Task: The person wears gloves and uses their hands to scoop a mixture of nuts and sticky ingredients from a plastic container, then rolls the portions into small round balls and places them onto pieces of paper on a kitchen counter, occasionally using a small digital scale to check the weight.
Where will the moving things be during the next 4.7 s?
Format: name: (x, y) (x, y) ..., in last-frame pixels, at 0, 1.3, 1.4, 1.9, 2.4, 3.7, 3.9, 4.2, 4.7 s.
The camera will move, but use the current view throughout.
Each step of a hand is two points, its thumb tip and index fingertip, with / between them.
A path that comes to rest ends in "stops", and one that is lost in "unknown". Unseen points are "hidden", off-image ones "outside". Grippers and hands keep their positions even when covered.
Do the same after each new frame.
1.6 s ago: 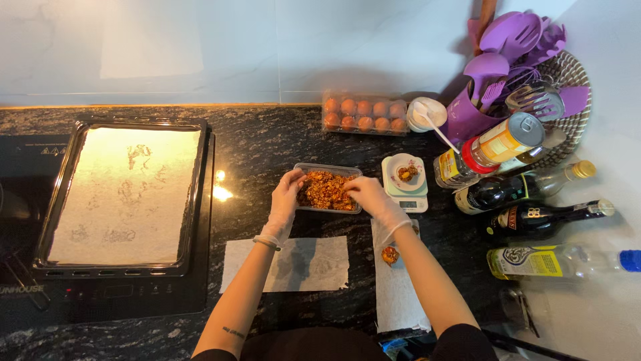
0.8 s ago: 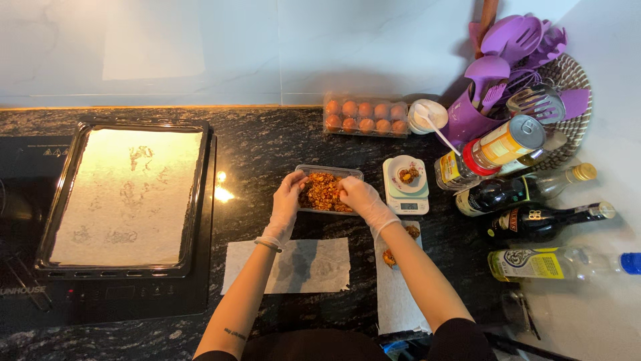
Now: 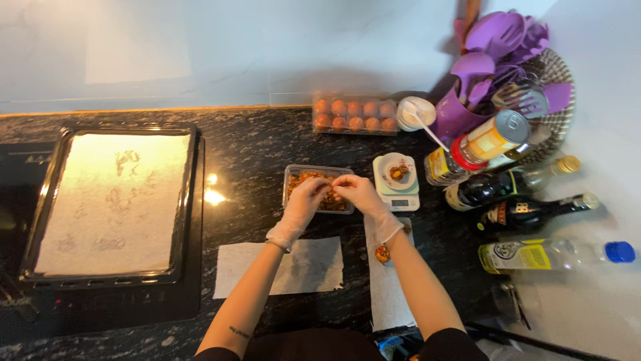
left hand: (328, 189)/(328, 182) (306, 191)/(308, 179) (305, 191)/(308, 179) (302, 186)/(304, 176) (297, 186)/(299, 177) stops
right hand: (336, 187)/(333, 185) (403, 162)/(405, 159) (408, 161)/(407, 158) (423, 153)/(417, 146) (342, 203)/(339, 196) (415, 165)/(414, 159) (408, 169)/(411, 164) (415, 166)/(414, 163) (423, 156)/(422, 154)

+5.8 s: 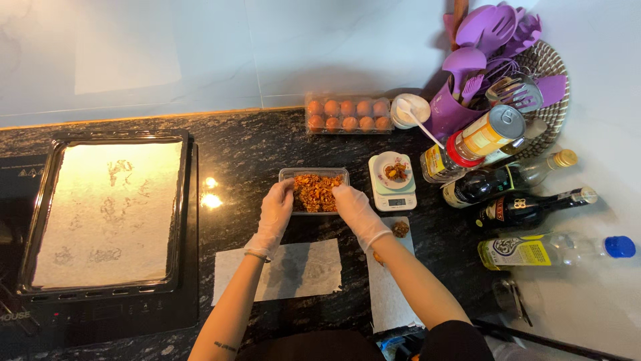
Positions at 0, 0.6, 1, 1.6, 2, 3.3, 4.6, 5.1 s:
right hand: (340, 196)/(337, 197) (340, 195)/(339, 194) (339, 192)/(337, 185) (407, 162)/(408, 159) (411, 163)/(407, 162) (340, 190)/(339, 189) stops

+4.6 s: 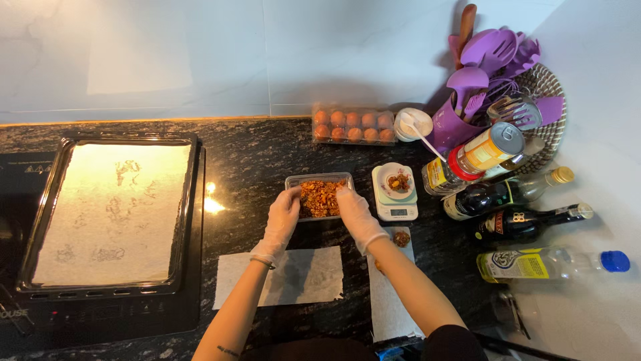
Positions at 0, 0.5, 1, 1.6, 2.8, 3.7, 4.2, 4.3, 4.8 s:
right hand: (345, 200)/(339, 195) (343, 199)/(339, 198) (345, 191)/(340, 187) (341, 199)/(339, 199) (408, 186)/(405, 177) (422, 164)/(425, 164) (411, 165)/(419, 166) (396, 169)/(411, 167) (387, 173)/(395, 172)

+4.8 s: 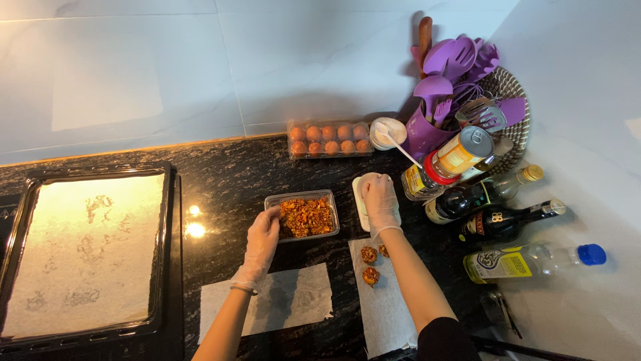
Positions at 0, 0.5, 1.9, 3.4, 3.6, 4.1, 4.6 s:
sticky nut mixture ball: (383, 189) (388, 187) (353, 184) hidden hidden hidden (313, 204)
left hand: (276, 217)/(278, 208) (315, 200)/(320, 192) (353, 171)/(355, 166) (331, 213)/(332, 199) (329, 213)/(329, 194) (323, 198)/(324, 176) (303, 185)/(312, 169)
right hand: (367, 182)/(374, 180) (383, 177)/(383, 180) (371, 188)/(370, 183) (326, 186)/(300, 186) (320, 188)/(297, 184) (316, 187)/(296, 186) (320, 186)/(307, 185)

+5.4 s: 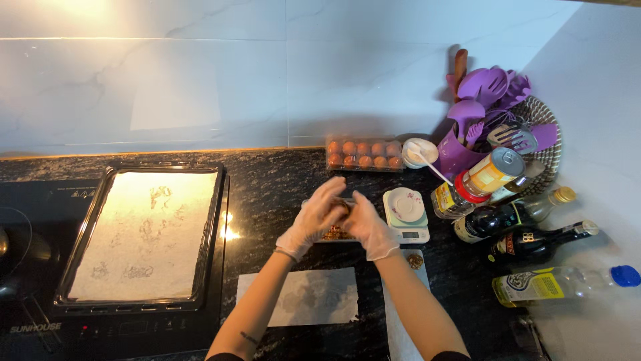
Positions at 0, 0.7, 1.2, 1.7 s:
left hand: (337, 203)/(340, 181) (347, 219)/(349, 197) (341, 217)/(352, 197) (336, 210)/(340, 198)

